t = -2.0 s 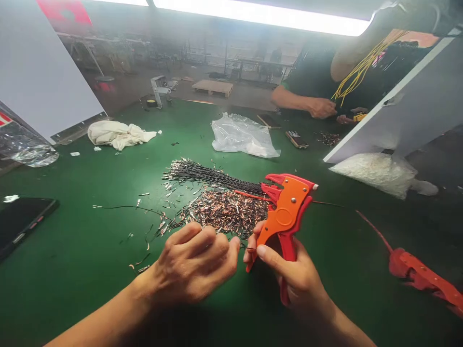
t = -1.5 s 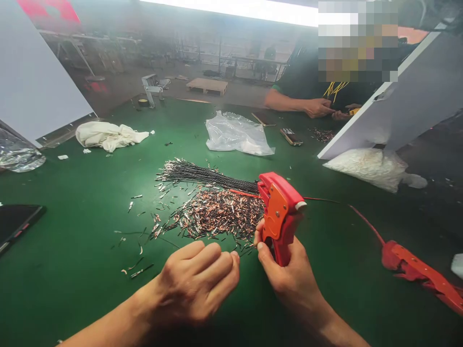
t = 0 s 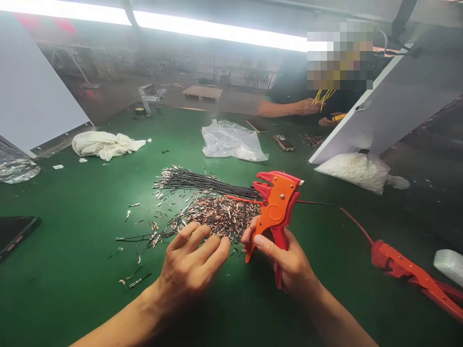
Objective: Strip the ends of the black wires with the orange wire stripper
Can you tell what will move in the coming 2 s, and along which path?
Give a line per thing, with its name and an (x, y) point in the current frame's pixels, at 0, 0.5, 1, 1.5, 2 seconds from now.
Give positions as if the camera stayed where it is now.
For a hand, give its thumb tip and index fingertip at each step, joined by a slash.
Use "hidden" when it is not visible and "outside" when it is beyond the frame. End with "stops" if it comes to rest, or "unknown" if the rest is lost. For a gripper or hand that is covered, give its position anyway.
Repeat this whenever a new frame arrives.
orange wire stripper: (276, 212) (269, 215) (267, 217) (267, 219) (263, 219)
right hand: (257, 235)/(252, 230) (252, 242)/(247, 235) (250, 245)/(246, 237) (250, 246)/(246, 237) (246, 248)/(243, 238)

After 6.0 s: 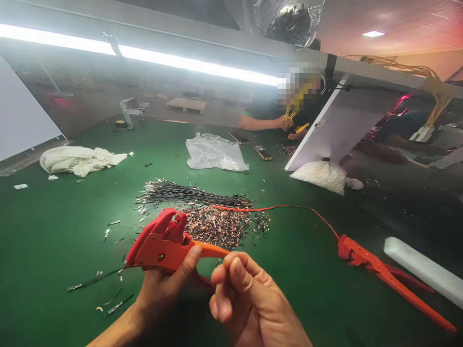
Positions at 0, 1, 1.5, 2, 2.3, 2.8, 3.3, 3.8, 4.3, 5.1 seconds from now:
orange wire stripper: (174, 251) (172, 251) (173, 249) (176, 253) (173, 252) (265, 197) (269, 212) (240, 225) (241, 224) (243, 242)
thin black wire: (120, 269) (118, 269) (121, 267) (126, 267) (123, 269) (134, 267) (133, 259) (135, 260) (140, 259) (94, 277)
left hand: (197, 247)/(194, 252) (198, 252)/(198, 255) (198, 249)/(193, 251) (201, 253)/(197, 254) (201, 253)/(199, 257) (186, 240)/(196, 235) (194, 244)/(210, 235) (198, 252)/(216, 244) (201, 248)/(212, 241) (172, 233)/(178, 230)

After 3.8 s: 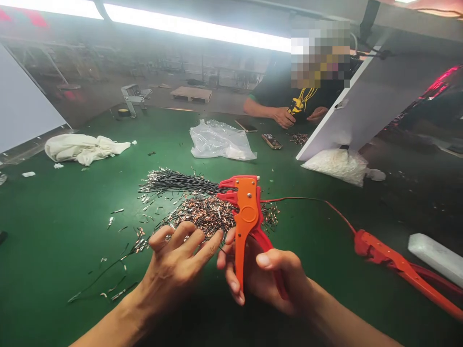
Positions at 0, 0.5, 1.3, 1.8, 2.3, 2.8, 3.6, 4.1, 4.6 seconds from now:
orange wire stripper: (247, 217) (248, 216) (250, 235) (251, 236) (251, 225) (242, 230) (241, 228) (248, 236) (243, 232)
thin black wire: (135, 251) (139, 250) (88, 268) (84, 270) (120, 276) (132, 274) (132, 269) (131, 267) (130, 271)
left hand: (202, 243)/(220, 236) (205, 239)/(216, 233) (174, 224)/(179, 220) (171, 228)/(177, 225) (201, 243)/(206, 234) (219, 258)/(218, 240) (222, 269)/(227, 246) (203, 236)/(206, 233) (210, 260)/(214, 244)
right hand: (260, 261)/(229, 243) (263, 257)/(231, 245) (262, 279)/(229, 273) (258, 278)/(230, 269) (251, 264)/(230, 257) (248, 275)/(225, 267) (250, 285)/(228, 262) (248, 288)/(229, 264) (246, 283)/(229, 261)

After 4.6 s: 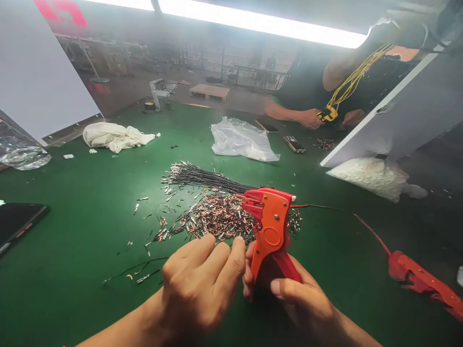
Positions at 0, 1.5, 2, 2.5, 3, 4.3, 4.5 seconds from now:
orange wire stripper: (271, 234) (262, 237) (293, 220) (290, 223) (277, 249) (277, 252) (276, 255)
thin black wire: (162, 258) (169, 262) (192, 247) (177, 257) (142, 248) (146, 263) (148, 262)
left hand: (237, 259)/(243, 243) (241, 259)/(244, 251) (249, 272)/(258, 264) (240, 259)/(250, 252) (204, 221)/(223, 219) (209, 224)/(224, 224) (210, 221)/(225, 222)
right hand: (274, 288)/(255, 263) (263, 256)/(257, 281) (275, 255)/(268, 244) (274, 269)/(264, 253) (287, 325)/(261, 299) (282, 304)/(270, 309) (281, 301)/(267, 301)

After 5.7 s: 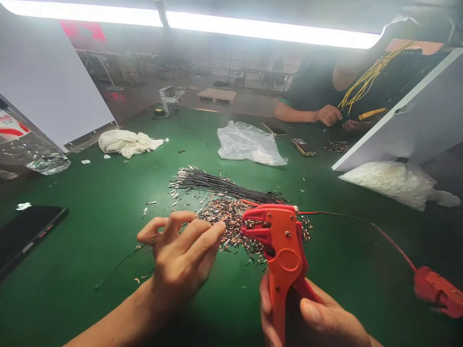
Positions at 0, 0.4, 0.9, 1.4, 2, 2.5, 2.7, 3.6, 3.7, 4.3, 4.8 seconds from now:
orange wire stripper: (286, 256) (307, 228) (301, 227) (292, 231) (288, 234) (279, 233) (316, 216) (306, 225) (308, 224) (285, 242) (279, 233)
thin black wire: (143, 246) (196, 240) (214, 256) (195, 263) (195, 272) (192, 274) (185, 267) (186, 256) (182, 255) (162, 263) (183, 274)
left hand: (216, 225)/(226, 229) (233, 257)/(252, 264) (247, 276)/(257, 275) (252, 296)/(263, 282) (257, 304)/(263, 286) (252, 294)/(257, 281) (251, 286)/(256, 277) (245, 270)/(256, 261) (239, 262)/(251, 254) (234, 254)/(241, 242) (266, 281)/(263, 248)
right hand: (303, 305)/(267, 307) (281, 264)/(276, 246) (272, 266)/(273, 252) (269, 269)/(269, 254) (273, 280)/(270, 261) (282, 271)/(277, 255) (292, 247)/(292, 239) (280, 258)/(277, 247) (283, 256)/(279, 245) (280, 314)/(255, 268) (276, 304)/(253, 275)

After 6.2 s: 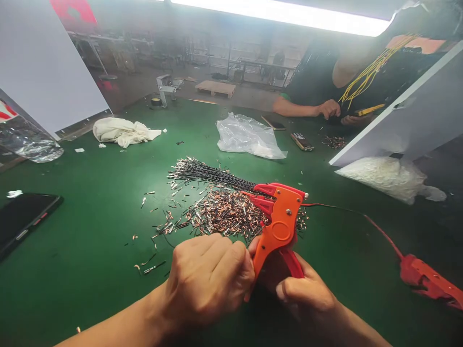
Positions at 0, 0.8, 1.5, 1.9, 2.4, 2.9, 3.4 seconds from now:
orange wire stripper: (280, 229) (277, 230) (276, 230) (272, 234) (270, 230) (295, 214) (293, 213)
thin black wire: (169, 243) (171, 252) (174, 251) (176, 251) (177, 250) (184, 236) (199, 234)
left hand: (244, 249)/(242, 271) (247, 262)/(240, 287) (250, 257)/(241, 280) (255, 265)/(245, 284) (249, 252)/(244, 272) (243, 247)/(252, 248) (254, 257)/(264, 251)
right hand: (281, 301)/(260, 259) (271, 286)/(255, 257) (268, 282)/(254, 261) (266, 269)/(254, 268) (263, 251)/(263, 270) (284, 239)/(275, 231) (275, 246)/(272, 234)

